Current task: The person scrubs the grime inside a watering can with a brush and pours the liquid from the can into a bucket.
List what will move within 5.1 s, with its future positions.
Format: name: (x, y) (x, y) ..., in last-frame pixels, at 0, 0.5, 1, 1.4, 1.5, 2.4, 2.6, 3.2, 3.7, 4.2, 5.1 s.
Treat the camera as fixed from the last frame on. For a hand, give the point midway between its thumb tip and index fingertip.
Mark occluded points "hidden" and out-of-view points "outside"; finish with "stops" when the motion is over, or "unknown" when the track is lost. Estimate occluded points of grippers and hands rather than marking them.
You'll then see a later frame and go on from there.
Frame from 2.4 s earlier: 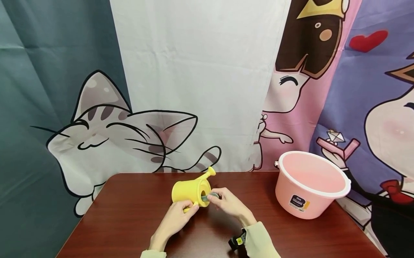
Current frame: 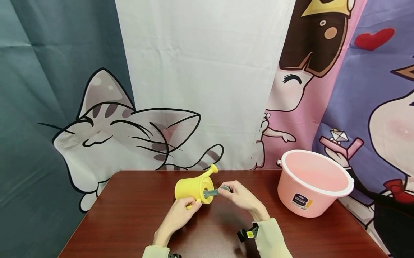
right hand: (218, 196) (214, 197) (208, 198) (215, 195) (217, 195) (209, 198) (210, 199) (218, 196) (209, 198) stops

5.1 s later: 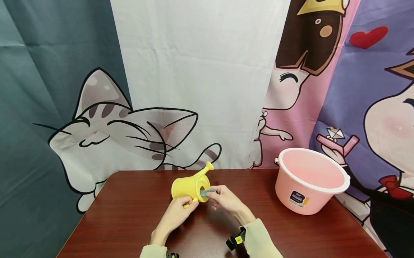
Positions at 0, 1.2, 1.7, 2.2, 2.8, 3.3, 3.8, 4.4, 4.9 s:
right hand: (205, 198) (214, 195) (206, 197) (207, 196) (213, 194) (205, 195) (207, 195) (213, 194) (207, 194)

